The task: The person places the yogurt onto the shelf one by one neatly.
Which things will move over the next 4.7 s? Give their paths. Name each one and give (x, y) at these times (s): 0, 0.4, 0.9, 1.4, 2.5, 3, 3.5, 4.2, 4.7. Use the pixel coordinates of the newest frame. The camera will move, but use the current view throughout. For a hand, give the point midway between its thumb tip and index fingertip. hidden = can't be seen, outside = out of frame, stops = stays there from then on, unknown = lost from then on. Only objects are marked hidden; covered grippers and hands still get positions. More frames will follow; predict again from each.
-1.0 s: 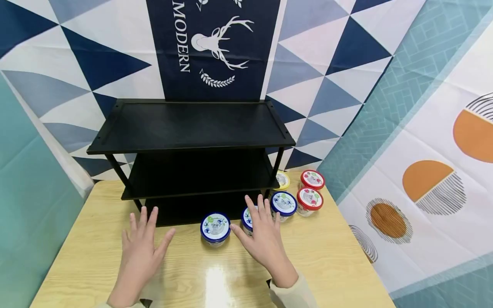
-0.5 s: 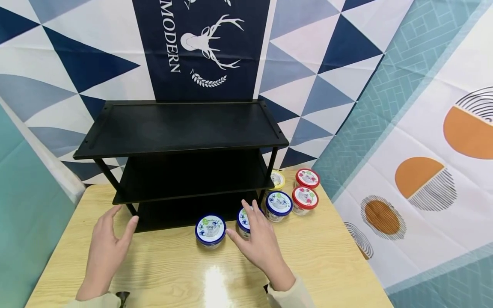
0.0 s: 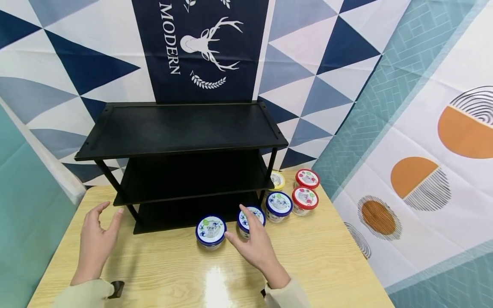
left hand: (121, 204) (114, 195) (110, 180) (111, 169) (118, 166) stops
right hand: (241, 218) (238, 226) (237, 233) (236, 238) (226, 240) (224, 239) (223, 238) stops

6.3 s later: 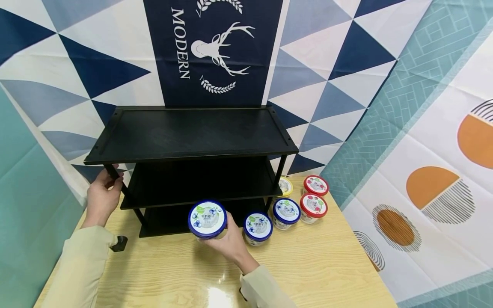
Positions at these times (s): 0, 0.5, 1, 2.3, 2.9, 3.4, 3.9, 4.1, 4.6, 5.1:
yogurt cup with blue lid: (208, 221) (199, 209) (189, 200) (175, 183) (171, 180) (171, 179) (166, 177) (164, 176) stops
right hand: (217, 224) (208, 211) (199, 203) (185, 186) (182, 184) (180, 181) (177, 177) (175, 177) stops

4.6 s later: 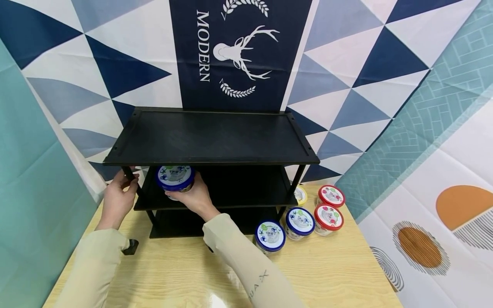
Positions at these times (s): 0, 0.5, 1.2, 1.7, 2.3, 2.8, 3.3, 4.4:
right hand: (186, 179) (187, 179) (188, 179) (193, 180) (201, 188) (213, 198) (223, 207) (247, 223)

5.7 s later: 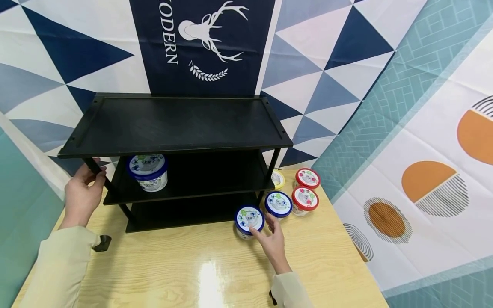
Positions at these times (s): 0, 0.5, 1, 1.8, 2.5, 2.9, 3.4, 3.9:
yogurt cup with blue lid: (250, 221) (250, 221) (250, 221) (248, 222) (249, 217) (250, 213) (249, 206) (243, 199)
right hand: (267, 221) (265, 226) (259, 224) (257, 224) (258, 219) (259, 216) (257, 208) (250, 201)

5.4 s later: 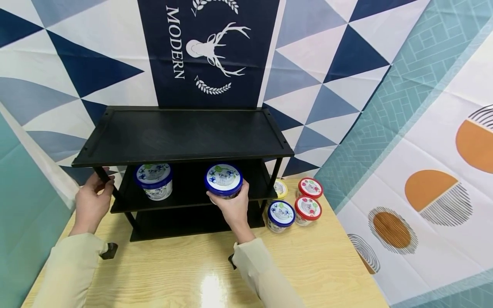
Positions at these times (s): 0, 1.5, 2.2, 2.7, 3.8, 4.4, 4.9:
yogurt cup with blue lid: (224, 181) (206, 178) (202, 177) (200, 177) (194, 176) stops
right hand: (231, 183) (214, 179) (211, 178) (208, 178) (202, 176) unknown

